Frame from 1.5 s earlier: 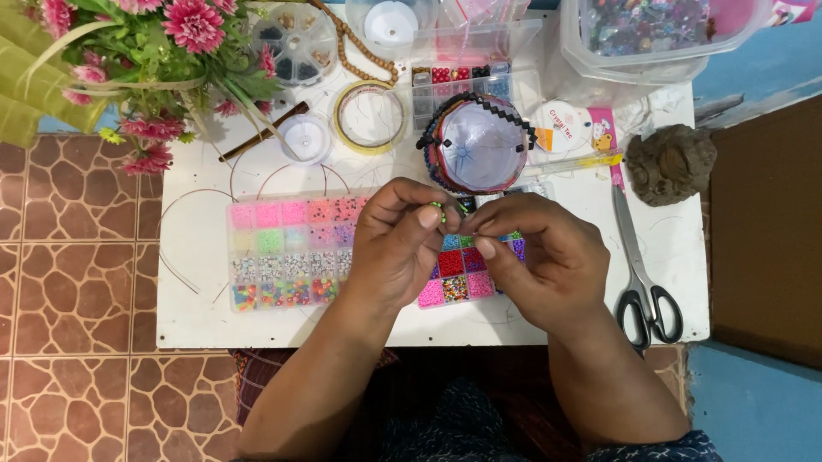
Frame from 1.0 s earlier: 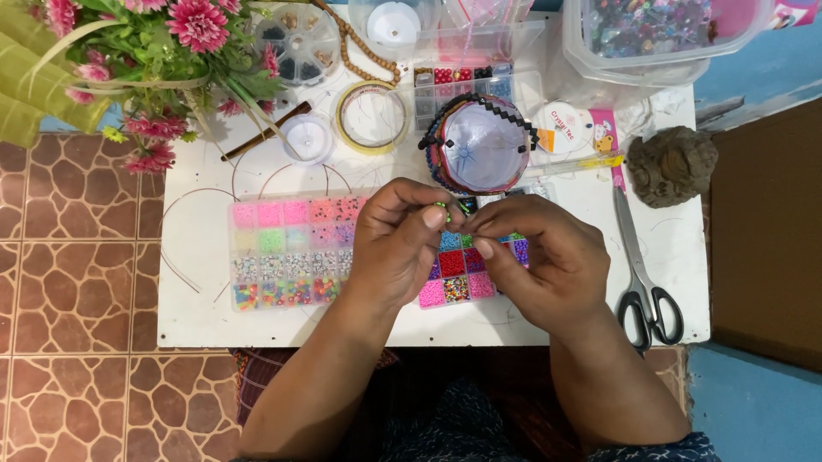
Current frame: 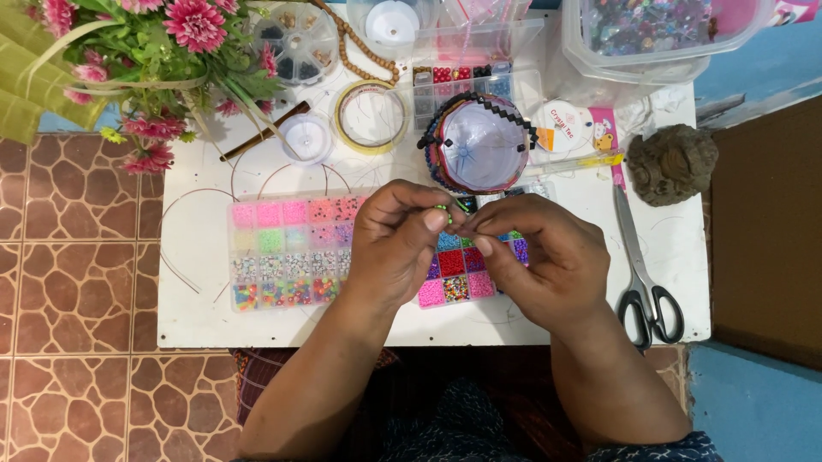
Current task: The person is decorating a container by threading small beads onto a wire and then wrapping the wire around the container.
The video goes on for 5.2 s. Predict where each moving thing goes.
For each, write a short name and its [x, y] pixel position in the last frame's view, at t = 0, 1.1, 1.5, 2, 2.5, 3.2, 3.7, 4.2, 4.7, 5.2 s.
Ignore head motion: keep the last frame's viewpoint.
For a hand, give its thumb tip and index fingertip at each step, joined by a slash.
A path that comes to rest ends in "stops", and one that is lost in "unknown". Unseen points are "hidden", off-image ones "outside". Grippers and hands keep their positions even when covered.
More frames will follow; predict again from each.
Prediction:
pinch of small green beads: [444, 213] [431, 215] [424, 214] [424, 213] [432, 208] [434, 208] [431, 205] [437, 209] [448, 218] [438, 221]
left hand: [442, 216]/[442, 200] [432, 224]/[428, 204] [426, 225]/[426, 206] [427, 221]/[424, 207] [432, 217]/[428, 201] [437, 217]/[430, 200] [430, 214]/[427, 199] [438, 217]/[432, 203] [453, 226]/[450, 210] [439, 226]/[449, 215]
right hand: [475, 236]/[483, 232] [456, 242]/[459, 232] [458, 243]/[461, 235] [470, 247]/[477, 238] [471, 238]/[476, 230] [470, 234]/[475, 226] [470, 237]/[474, 229] [469, 235]/[474, 227] [474, 234]/[476, 228] [481, 234]/[485, 229]

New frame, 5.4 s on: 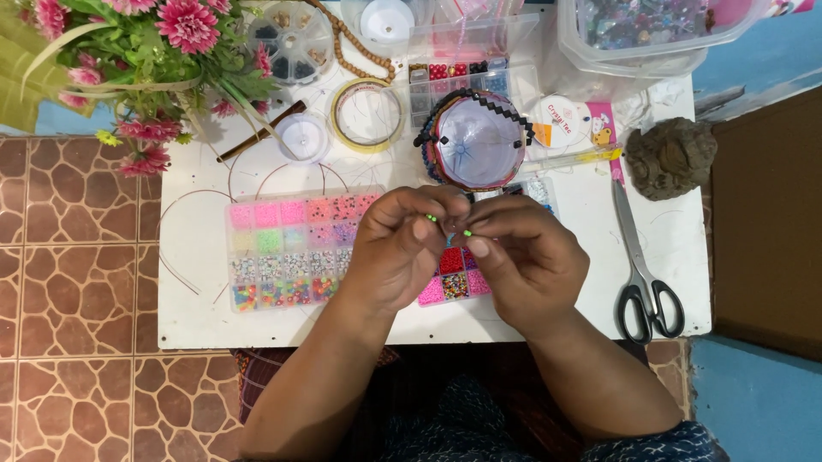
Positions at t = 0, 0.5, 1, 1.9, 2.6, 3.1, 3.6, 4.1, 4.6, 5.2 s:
pinch of small green beads: [432, 218] [433, 211] [431, 211] [440, 221] [441, 222] [430, 219] [436, 220] [432, 219] [441, 223] [455, 224]
left hand: [427, 222]/[439, 211] [428, 215]/[441, 204] [429, 216]/[438, 205] [436, 228]/[443, 212] [444, 230]/[450, 213] [426, 222]/[438, 209] [430, 226]/[444, 212] [427, 224]/[441, 210] [433, 230]/[446, 213] [457, 233]/[461, 208]

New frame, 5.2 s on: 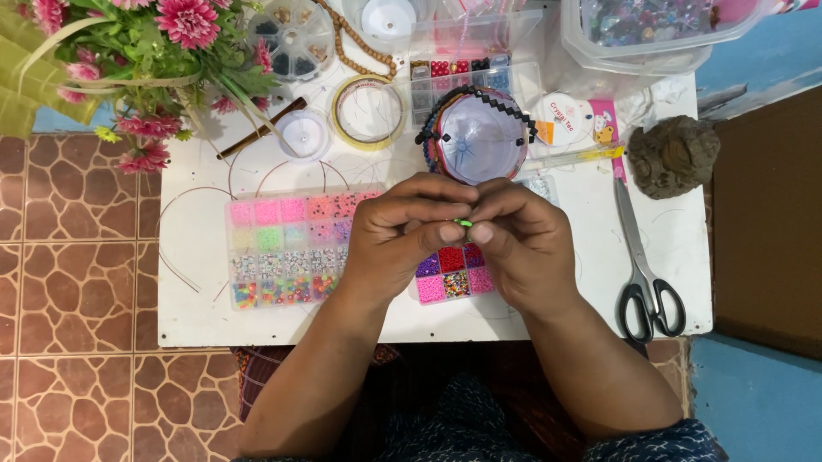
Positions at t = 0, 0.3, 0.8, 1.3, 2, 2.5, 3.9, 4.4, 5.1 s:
thin clear beading wire with green beads: [465, 223] [471, 220] [464, 219] [461, 223] [461, 222] [460, 222] [453, 217] [449, 218] [462, 225]
pinch of small green beads: [457, 222] [435, 213] [431, 203] [431, 205] [434, 209] [436, 211] [443, 212] [443, 215] [437, 211]
left hand: [459, 231]/[464, 206] [435, 220]/[451, 201] [428, 206]/[450, 195] [425, 203]/[452, 198] [428, 209]/[452, 201] [429, 210]/[454, 202] [431, 205]/[450, 197] [433, 205]/[456, 195] [430, 209]/[458, 199]
right hand: [473, 226]/[477, 224] [473, 226]/[475, 222] [475, 225]/[478, 218] [470, 231]/[473, 224] [471, 229]/[474, 221] [474, 229]/[475, 222] [458, 225]/[461, 222] [456, 227]/[455, 225] [473, 236]/[476, 229]

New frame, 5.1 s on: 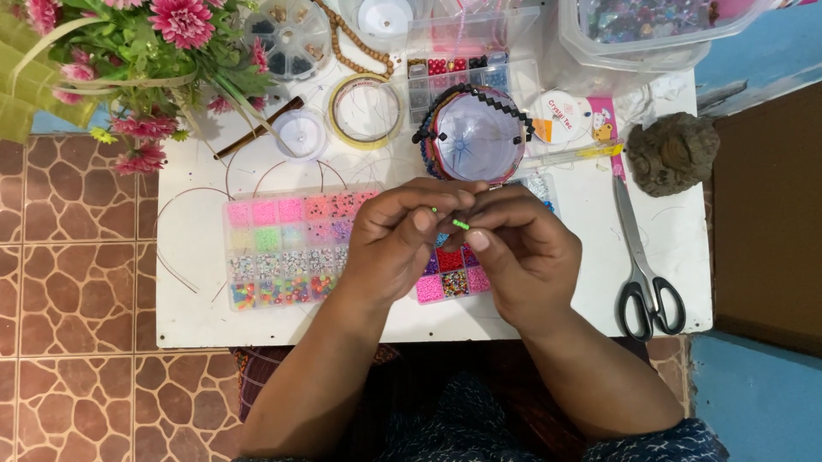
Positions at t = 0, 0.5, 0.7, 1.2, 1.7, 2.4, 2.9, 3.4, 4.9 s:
thin clear beading wire with green beads: [460, 225] [462, 227] [461, 228] [459, 228] [456, 226] [451, 224] [452, 224] [477, 224] [430, 195]
pinch of small green beads: [434, 210] [441, 219] [440, 219] [442, 220] [450, 224] hidden hidden hidden hidden
left hand: [427, 209]/[455, 199] [436, 224]/[455, 205] [439, 226]/[459, 206] [439, 227]/[459, 208] [450, 233]/[460, 212] [439, 223]/[455, 209] [424, 217]/[439, 207] [364, 246]/[392, 241] [527, 459]/outside
right hand: [471, 236]/[473, 229] [474, 236]/[479, 230] [474, 236]/[479, 230] [474, 234]/[479, 228] [464, 234]/[469, 229] [466, 233]/[464, 223] [464, 235]/[454, 215] [494, 231]/[487, 213] [443, 239]/[426, 221]

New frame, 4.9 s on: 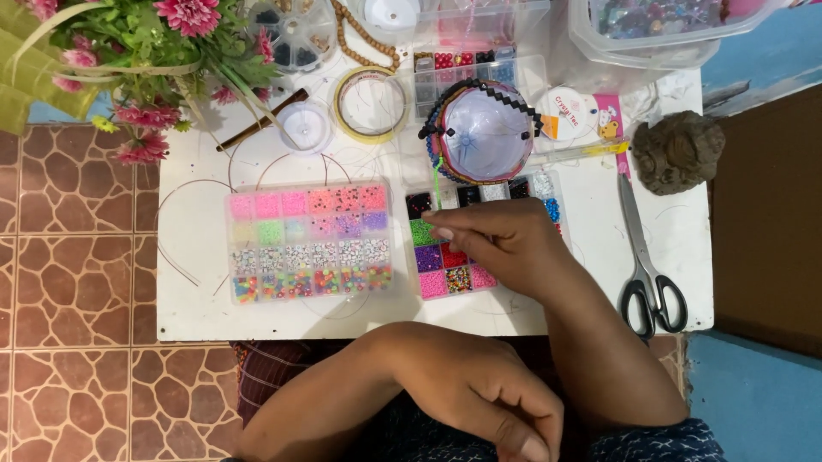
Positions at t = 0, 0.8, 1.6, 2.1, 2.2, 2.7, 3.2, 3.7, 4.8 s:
thin clear beading wire with green beads: [437, 190] [501, 245] [529, 189] [528, 187] [525, 187] [520, 199] [516, 207] [514, 204] [527, 187]
left hand: [534, 456]/outside [463, 266]/[490, 267] [477, 227]/[471, 232] [462, 225]/[460, 231] [453, 225]/[461, 225] [478, 223]/[476, 225] [474, 229]/[474, 233] [475, 225]/[474, 233] [504, 258]/[503, 251]
right hand: [449, 235]/[432, 217] [540, 256]/[496, 235] [539, 191]/[543, 189] [543, 188]/[545, 184] [539, 188]/[541, 185] [533, 205]/[532, 195] [531, 210]/[527, 204] [528, 210]/[523, 202] [546, 188]/[542, 177]

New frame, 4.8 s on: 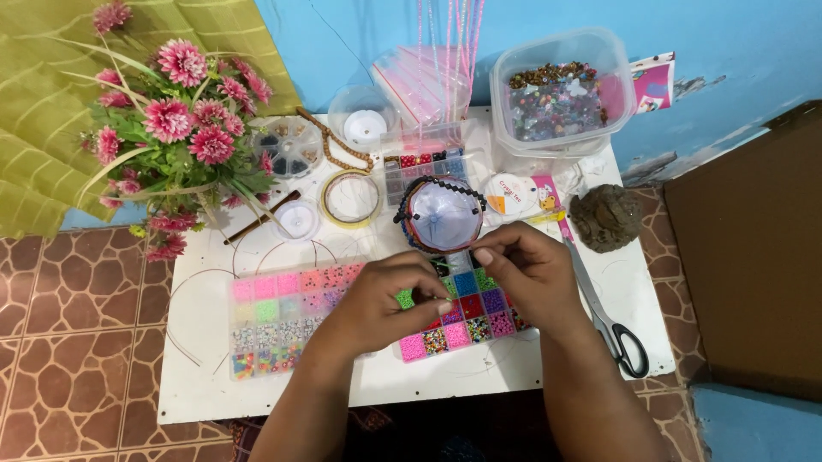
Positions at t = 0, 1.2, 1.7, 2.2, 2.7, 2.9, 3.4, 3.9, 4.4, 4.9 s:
thin clear beading wire with green beads: [465, 250] [441, 266] [441, 268] [449, 274] [441, 270] [443, 270] [439, 274] stops
left hand: [449, 307]/[449, 302] [415, 264]/[417, 260] [414, 264]/[416, 260] [408, 266]/[416, 263] [414, 274]/[413, 266] [422, 278]/[420, 267] [417, 279]/[424, 271] stops
right hand: [480, 250]/[476, 242] [466, 265]/[464, 255] [471, 267]/[468, 260] [469, 275]/[467, 269] [470, 270]/[470, 263] [467, 272]/[468, 267] [459, 285]/[459, 277] [451, 287]/[451, 278] stops

